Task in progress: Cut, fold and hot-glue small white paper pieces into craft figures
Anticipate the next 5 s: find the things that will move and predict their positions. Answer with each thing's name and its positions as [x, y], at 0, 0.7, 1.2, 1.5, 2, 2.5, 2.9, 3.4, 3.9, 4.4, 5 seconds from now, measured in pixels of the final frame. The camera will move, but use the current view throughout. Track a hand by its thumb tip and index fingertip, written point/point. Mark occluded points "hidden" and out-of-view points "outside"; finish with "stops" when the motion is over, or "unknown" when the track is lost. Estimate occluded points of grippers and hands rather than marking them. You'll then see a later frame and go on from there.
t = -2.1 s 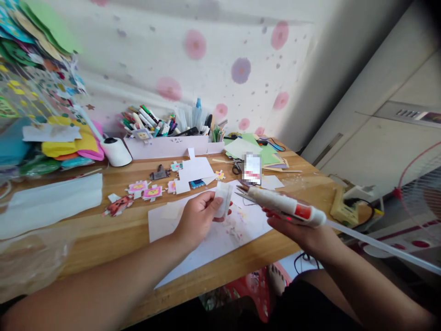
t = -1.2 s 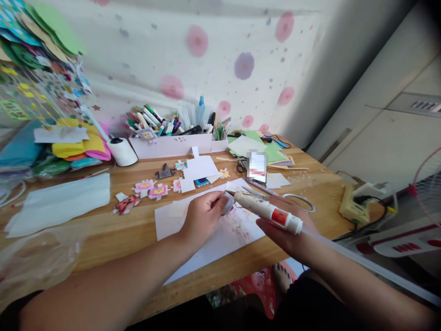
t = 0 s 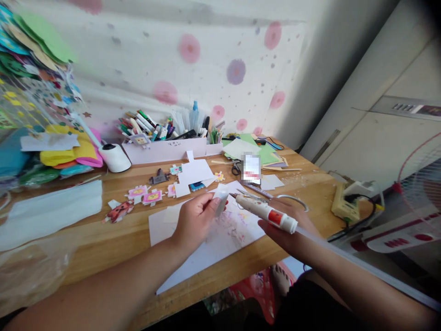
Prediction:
white hot glue gun: [267, 212] [311, 175] [317, 179] [320, 180] [306, 173] [301, 176] [300, 179] stops
small folded white paper packet: [220, 202] [225, 207] [228, 210] [227, 209] [225, 209] [225, 208] [230, 213] [232, 214] [238, 222] [233, 223] [230, 218]
left hand: [221, 198]/[222, 209] [230, 202]/[229, 205] [232, 208]/[231, 208] [232, 208]/[230, 210] [231, 207]/[229, 210] [231, 208]/[231, 208] [235, 212]/[235, 216] [236, 215]/[237, 221] [241, 225]/[243, 229] [241, 224]/[242, 229] [242, 227]/[238, 228]
right hand: [263, 220]/[273, 229] [304, 180]/[306, 178] unknown

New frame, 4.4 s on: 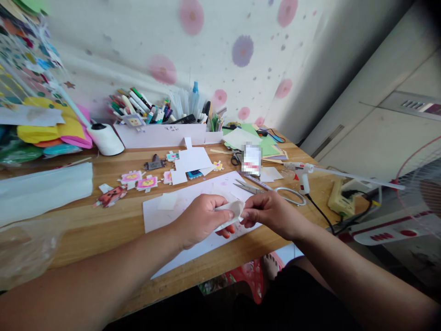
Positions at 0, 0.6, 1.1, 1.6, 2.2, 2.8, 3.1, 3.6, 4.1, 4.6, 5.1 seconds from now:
small folded white paper packet: [231, 212] [228, 208] [228, 214] [225, 198] [226, 194] [233, 195] [235, 191] [235, 194] [234, 211] [234, 210] [225, 191]
left hand: [240, 214]/[240, 218] [241, 217]/[236, 218] [236, 222]/[232, 224] [240, 211]/[234, 199] [239, 209]/[237, 213] [242, 217]/[240, 217] [238, 211]/[230, 216] [235, 206]/[226, 214] [233, 197]/[231, 202] [231, 199]/[229, 198] [230, 202]/[227, 205]
right hand: [237, 217]/[242, 221] [236, 213]/[241, 218] [233, 211]/[237, 215] [239, 192]/[244, 200] [231, 208]/[243, 209] [245, 207]/[249, 213] [242, 205]/[246, 209] [240, 208]/[244, 211] [238, 201]/[241, 203] [238, 200]/[244, 201] [306, 166]/[303, 169]

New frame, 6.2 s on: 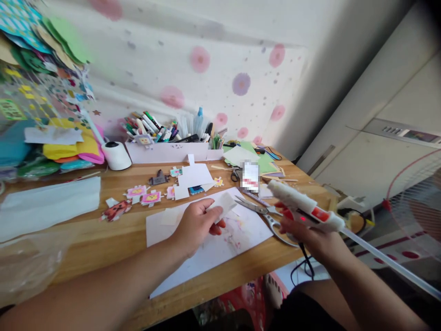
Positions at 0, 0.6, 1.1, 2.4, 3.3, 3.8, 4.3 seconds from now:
white hot glue gun: [305, 206] hidden hidden [260, 227] [305, 191] [305, 195] [305, 195]
small folded white paper packet: [222, 206] [220, 210] [218, 208] [215, 203] [222, 205] [228, 214] [232, 214]
left hand: [222, 208]/[221, 216] [223, 209]/[222, 221] [222, 208]/[221, 220] [220, 205]/[221, 209] [223, 205]/[220, 212] [231, 214]/[227, 223] [234, 216]/[233, 224]

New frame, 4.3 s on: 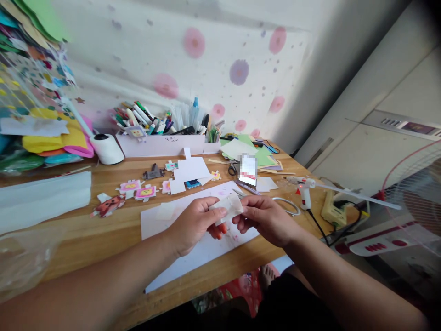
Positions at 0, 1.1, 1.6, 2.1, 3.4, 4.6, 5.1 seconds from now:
small folded white paper packet: [229, 208] [223, 211] [224, 212] [225, 219] [223, 203] [230, 198] [227, 196]
left hand: [230, 209]/[229, 218] [232, 211]/[230, 219] [236, 221]/[233, 226] [232, 230]/[232, 232] [227, 216]/[223, 219] [230, 212]/[225, 218] [227, 208]/[224, 210]
right hand: [240, 209]/[240, 215] [229, 217]/[238, 223] [235, 214]/[236, 215] [234, 213]/[237, 216] [232, 216]/[240, 209] [238, 205]/[247, 195] [231, 202]/[237, 206]

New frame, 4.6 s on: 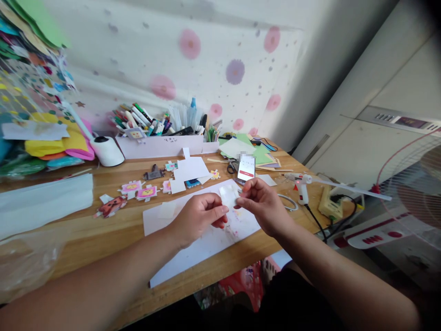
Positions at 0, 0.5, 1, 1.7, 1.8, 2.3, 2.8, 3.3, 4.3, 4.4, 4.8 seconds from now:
small folded white paper packet: [229, 195] [225, 194] [217, 203] [210, 225] [208, 220] [203, 217] [169, 226] stops
white paper rectangle: hidden hidden hidden hidden hidden hidden hidden [219, 202] [219, 200] [216, 203] [207, 220]
small white paper slip: [167, 211] [167, 211] hidden hidden hidden hidden hidden hidden [178, 205] [187, 212] [183, 220]
left hand: [229, 208]/[225, 214] [226, 204]/[224, 207] [222, 202]/[218, 211] [208, 219]/[203, 230] [208, 215]/[204, 221] [200, 217]/[195, 226] [168, 218]/[160, 225] [164, 197]/[165, 199] [177, 203]/[170, 205] [186, 207]/[179, 209] [193, 219]/[189, 223]
right hand: [237, 200]/[245, 191] [230, 198]/[236, 202] [229, 202]/[227, 199] [218, 215]/[217, 215] [218, 218]/[221, 220] [220, 231]/[213, 226] [222, 212]/[219, 212] [224, 209]/[221, 197] [224, 192]/[220, 200] [221, 196]/[218, 205] [200, 218]/[205, 227]

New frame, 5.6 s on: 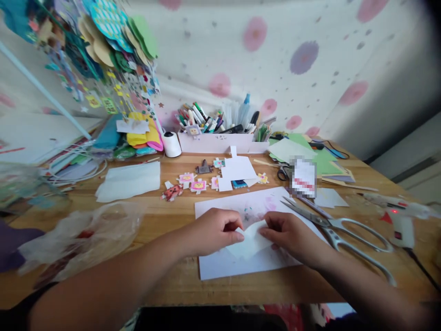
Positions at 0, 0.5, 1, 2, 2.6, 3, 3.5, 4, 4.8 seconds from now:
small white paper slip: [236, 241] [223, 211] [214, 209] hidden hidden hidden hidden hidden hidden
white paper cutout with tabs: [236, 170] [236, 170] [236, 169] [218, 170] [201, 164] [200, 167] [214, 183] [200, 174] [229, 161]
left hand: [243, 238]/[240, 238] [223, 212]/[225, 212] [216, 197]/[220, 196] [211, 178]/[210, 173] [210, 181]/[214, 172] [206, 180]/[197, 164] [215, 180]/[221, 188] [216, 183]/[214, 189] [211, 180]/[209, 182]
right hand: [258, 231]/[268, 236] [275, 211]/[271, 209] [240, 191]/[235, 185] [237, 194]/[229, 192] [228, 186]/[223, 175] [236, 181]/[229, 175] [236, 188]/[229, 181] [224, 202]/[221, 187] [251, 171]/[246, 163]

